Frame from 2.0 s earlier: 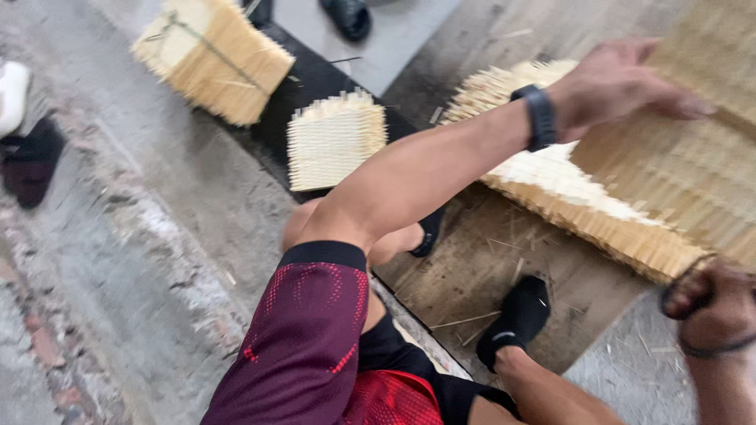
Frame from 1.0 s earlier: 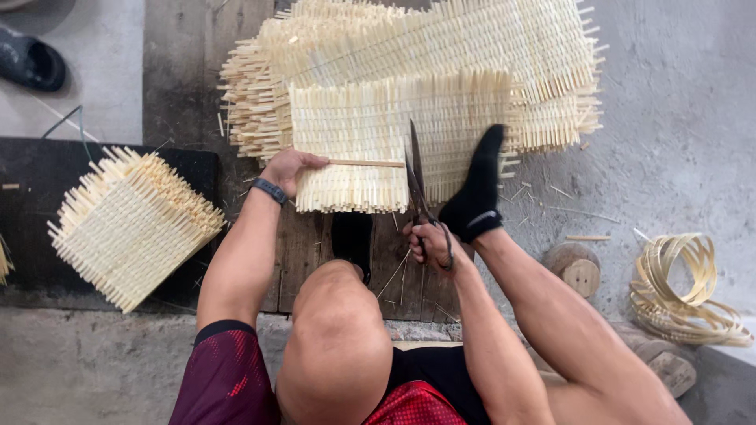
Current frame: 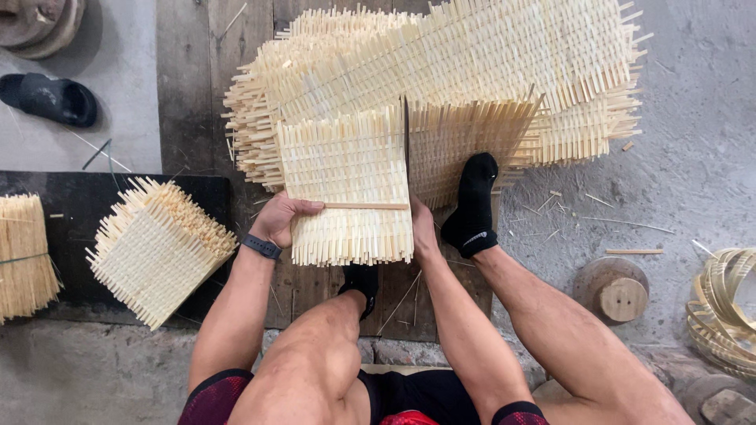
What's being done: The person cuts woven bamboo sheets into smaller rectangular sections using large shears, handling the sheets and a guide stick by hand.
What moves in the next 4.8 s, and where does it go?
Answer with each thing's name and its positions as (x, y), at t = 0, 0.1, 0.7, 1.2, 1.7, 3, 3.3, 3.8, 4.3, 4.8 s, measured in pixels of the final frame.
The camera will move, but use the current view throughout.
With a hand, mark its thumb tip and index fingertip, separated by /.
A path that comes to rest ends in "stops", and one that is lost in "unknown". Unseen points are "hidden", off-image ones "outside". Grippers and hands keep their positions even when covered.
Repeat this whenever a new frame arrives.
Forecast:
large metal shears: (408, 159) (408, 152) (409, 242) (385, 275) stops
thin bamboo guide stick: (360, 205) (362, 203) (332, 180) (404, 226) hidden (547, 220) (569, 269) (575, 270) (559, 265) (568, 263)
small woven bamboo sheet: (347, 187) (348, 185) (303, 158) (384, 222) (448, 249) (395, 249) (148, 260) (137, 276) (146, 271) (143, 288)
left hand: (319, 206)/(329, 185) (319, 205)/(329, 185) (288, 203)/(279, 169) (358, 232)/(357, 212) (413, 244)/(416, 231) (387, 252)/(375, 243) (234, 274)/(223, 269) (200, 278)/(196, 277) (201, 271)/(205, 269) (299, 229)/(301, 235)
right hand: (392, 207)/(400, 194) (393, 196)/(402, 181) (400, 252)/(429, 240) (432, 248)/(442, 240) (495, 243)/(504, 238) (525, 220)/(522, 226) (584, 246)/(556, 257) (579, 248)/(560, 267) (555, 242)/(543, 260) (567, 249)/(548, 252)

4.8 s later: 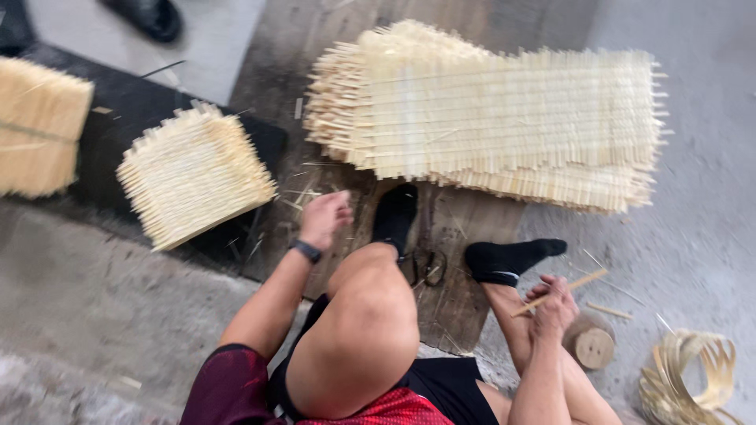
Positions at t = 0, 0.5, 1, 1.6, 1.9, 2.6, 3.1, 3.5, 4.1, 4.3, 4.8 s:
thin bamboo guide stick: (560, 293) (557, 287) (646, 210) (595, 239) (579, 237) (587, 226) (600, 232) (613, 238) (572, 220) (565, 221) (564, 219)
long woven bamboo sheet: (506, 114) (509, 125) (535, 110) (549, 154) (542, 161) (529, 147) (609, 130) (582, 133) (553, 149) stops
left hand: (342, 192)/(339, 198) (398, 155)/(395, 156) (384, 151)/(386, 144) (376, 170)/(365, 174) (377, 173)/(354, 175) (381, 174)/(372, 169) (438, 190)/(441, 173) (402, 178)/(400, 165) (446, 158)/(427, 130) (459, 148)/(420, 116) (462, 146)/(416, 105)
right hand: (563, 280)/(544, 280) (550, 280)/(532, 279) (675, 199)/(648, 170) (591, 212)/(590, 209) (580, 209)/(580, 209) (576, 202)/(575, 205) (649, 232)/(615, 198) (629, 222)/(624, 220) (554, 207)/(560, 210) (549, 208)/(550, 204) (546, 205)/(548, 201)

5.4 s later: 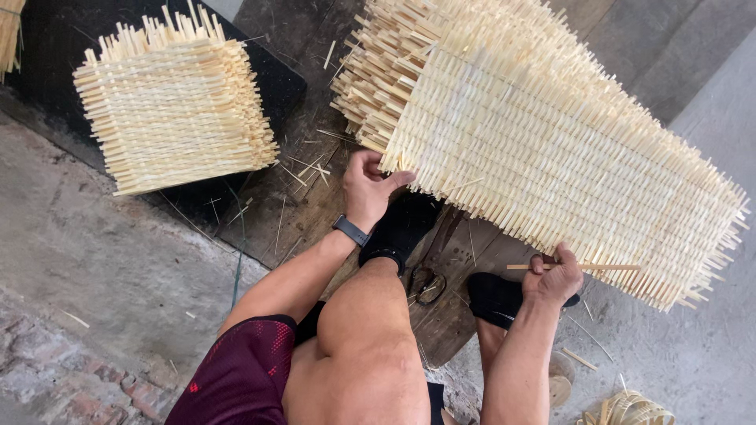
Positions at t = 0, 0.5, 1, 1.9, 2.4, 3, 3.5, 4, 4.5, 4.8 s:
thin bamboo guide stick: (574, 267) (576, 270) (626, 328) (587, 260) (590, 258) (590, 257) (548, 273) (532, 276) (617, 301) (577, 270)
long woven bamboo sheet: (561, 171) (575, 170) (638, 214) (559, 172) (558, 171) (559, 169) (560, 166) (621, 193) (590, 175) (571, 178)
left hand: (413, 174)/(382, 157) (436, 181)/(419, 166) (471, 248)/(484, 216) (412, 166)/(391, 154) (410, 167)/(379, 154) (413, 168)/(384, 151) (417, 171)/(374, 139) (484, 270)/(501, 244) (426, 181)/(420, 168) (412, 159)/(402, 147)
right hand: (565, 245)/(567, 247) (568, 249)/(569, 253) (674, 351)/(649, 285) (575, 230)/(573, 223) (576, 228)/(573, 220) (575, 227)/(571, 225) (566, 250)/(544, 256) (568, 260)/(541, 258) (611, 275)/(612, 278) (565, 243)/(579, 237)

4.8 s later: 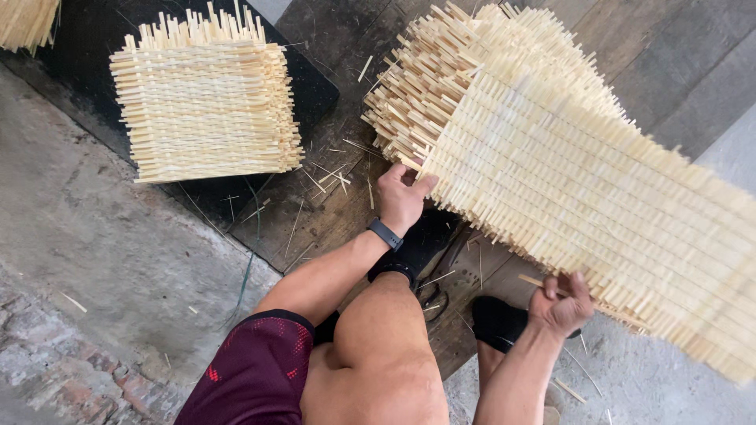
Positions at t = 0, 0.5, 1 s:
thin bamboo guide stick: (587, 303) (578, 306) (568, 294)
left hand: (435, 177)/(426, 165) (433, 173)/(417, 164) (432, 173)/(401, 158)
right hand: (577, 275)/(591, 271) (570, 279)/(575, 277) (558, 266)/(559, 272)

